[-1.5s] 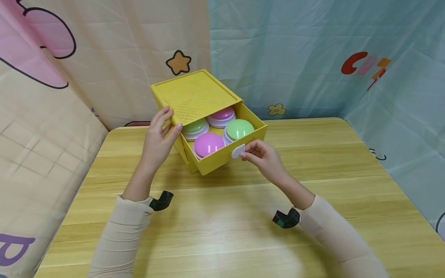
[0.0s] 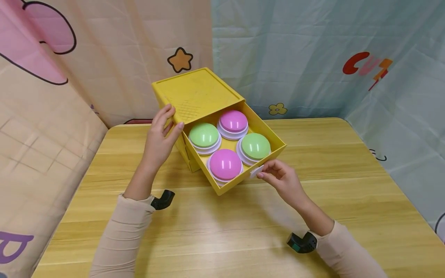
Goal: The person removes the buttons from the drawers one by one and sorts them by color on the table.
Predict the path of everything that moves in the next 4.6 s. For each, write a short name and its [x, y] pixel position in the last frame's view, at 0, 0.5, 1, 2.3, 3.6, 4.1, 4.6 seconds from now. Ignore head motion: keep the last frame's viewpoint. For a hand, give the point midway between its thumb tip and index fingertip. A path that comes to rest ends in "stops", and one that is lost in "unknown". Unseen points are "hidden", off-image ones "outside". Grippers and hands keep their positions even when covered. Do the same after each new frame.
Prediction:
green button with white base: [254, 148] [254, 148] [253, 148] [275, 128] [324, 179] stops
right hand: [259, 174] [271, 162] [251, 142] [273, 126] [321, 174] [320, 169] [308, 153]

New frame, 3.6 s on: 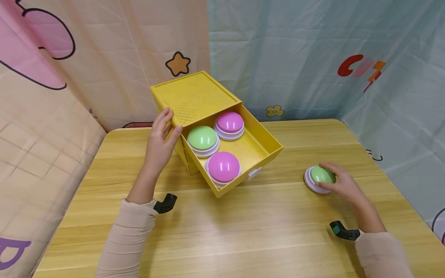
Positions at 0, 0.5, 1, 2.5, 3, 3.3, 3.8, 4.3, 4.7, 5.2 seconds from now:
pink button with white base: [223, 168] [223, 168] [223, 168] [223, 167] [231, 150] [257, 139] [312, 161] [336, 199] [337, 218] [338, 221]
right hand: [318, 175] [317, 170] [305, 153] [221, 166] [232, 149] [260, 138] [315, 161] [339, 198] [341, 217] [342, 217]

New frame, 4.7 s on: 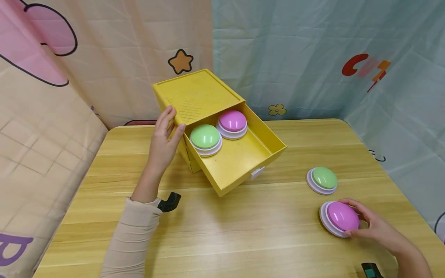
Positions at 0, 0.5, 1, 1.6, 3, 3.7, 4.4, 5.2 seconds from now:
pink button with white base: [232, 124] [232, 124] [232, 124] [232, 124] [233, 126] [262, 124] [343, 162] [384, 216]
right hand: [344, 217] [345, 218] [335, 176] [279, 131] [230, 125] [260, 122] [342, 160] [386, 205]

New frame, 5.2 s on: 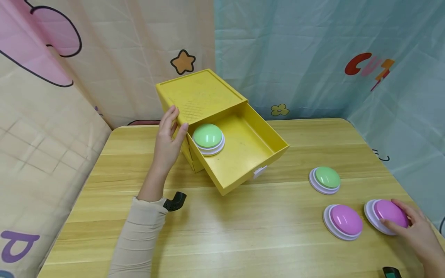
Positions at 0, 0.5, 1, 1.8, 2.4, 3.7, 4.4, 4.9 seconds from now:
green button with white base: [209, 138] [209, 138] [209, 138] [209, 138] [209, 138] [217, 145] [295, 132] [348, 152]
right hand: [389, 205] [394, 208] [371, 178] [267, 137] [224, 127] [213, 145] [295, 130] [348, 150]

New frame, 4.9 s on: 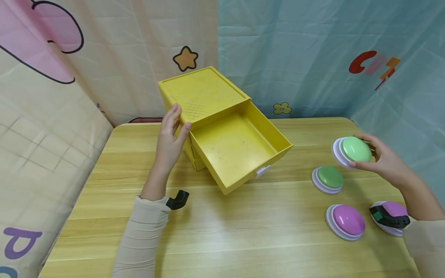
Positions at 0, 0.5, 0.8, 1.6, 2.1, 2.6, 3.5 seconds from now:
yellow drawer with white handle: [239, 145] [239, 145] [239, 145] [239, 145] [239, 145] [240, 145] [227, 130]
green button with white base: [353, 152] [369, 173] [365, 178] stops
right hand: [352, 150] [371, 167] [367, 173] [353, 159] [297, 170] [266, 174] [241, 142]

